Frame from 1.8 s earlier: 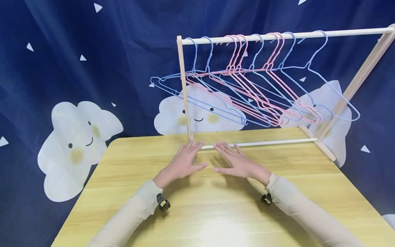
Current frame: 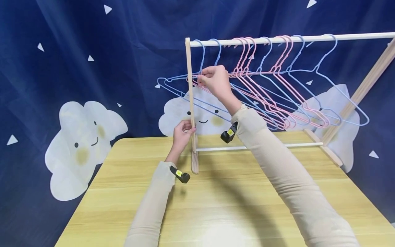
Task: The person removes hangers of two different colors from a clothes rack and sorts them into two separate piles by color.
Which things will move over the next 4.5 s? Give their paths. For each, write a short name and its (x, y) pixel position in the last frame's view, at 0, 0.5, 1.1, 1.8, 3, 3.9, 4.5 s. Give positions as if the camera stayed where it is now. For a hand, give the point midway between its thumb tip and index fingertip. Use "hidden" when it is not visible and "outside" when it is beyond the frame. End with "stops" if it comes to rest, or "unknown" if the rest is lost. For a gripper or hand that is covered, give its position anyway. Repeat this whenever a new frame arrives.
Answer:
blue wire hanger: (202, 90) (207, 85) (226, 108) (253, 149) (214, 184) stops
right hand: (197, 75) (203, 68) (224, 96) (247, 138) (214, 171) (212, 173) (209, 157)

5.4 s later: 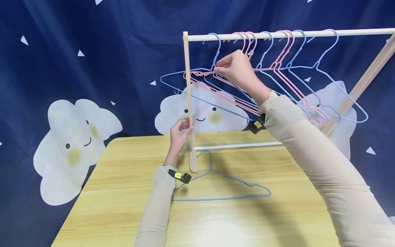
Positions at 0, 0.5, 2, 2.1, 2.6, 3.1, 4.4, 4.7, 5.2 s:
blue wire hanger: (211, 86) (212, 84) (264, 138) (262, 144) (230, 165) (214, 179) (209, 186) stops
right hand: (214, 67) (213, 63) (262, 121) (260, 126) (229, 148) (211, 163) (210, 171) stops

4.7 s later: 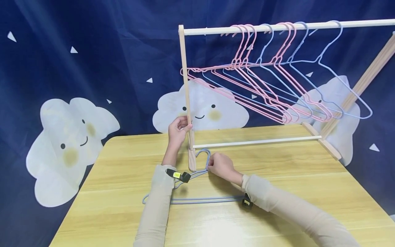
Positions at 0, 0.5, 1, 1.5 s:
right hand: (208, 169) (207, 168) (231, 104) (273, 52)

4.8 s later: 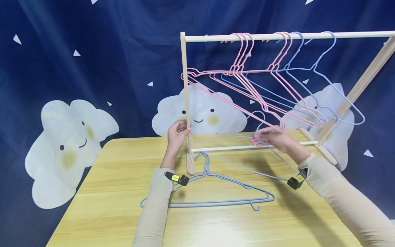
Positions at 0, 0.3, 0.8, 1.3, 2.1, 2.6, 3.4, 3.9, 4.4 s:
blue wire hanger: (254, 154) (239, 166) (217, 175) (209, 182) (208, 186) stops
right hand: (252, 137) (237, 147) (214, 159) (204, 168) (208, 173) (208, 174) (214, 144) (282, 63) (290, 65)

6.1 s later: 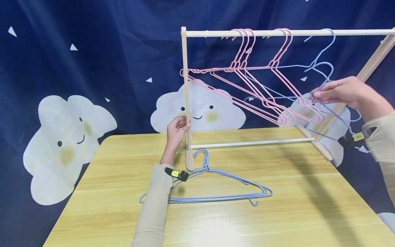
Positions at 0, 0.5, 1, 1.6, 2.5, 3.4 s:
blue wire hanger: (310, 110) (290, 138) (257, 159) (220, 174) (209, 181) (208, 182)
right hand: (313, 94) (292, 125) (257, 141) (218, 157) (209, 169) (209, 171)

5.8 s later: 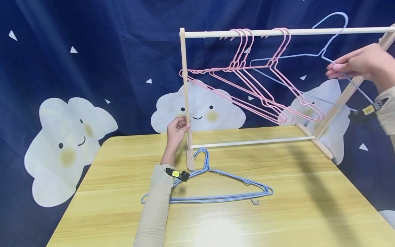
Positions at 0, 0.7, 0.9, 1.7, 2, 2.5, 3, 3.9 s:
blue wire hanger: (320, 77) (321, 112) (302, 124) (239, 165) (221, 174) (209, 179) (209, 182) (208, 183)
right hand: (332, 65) (331, 107) unknown

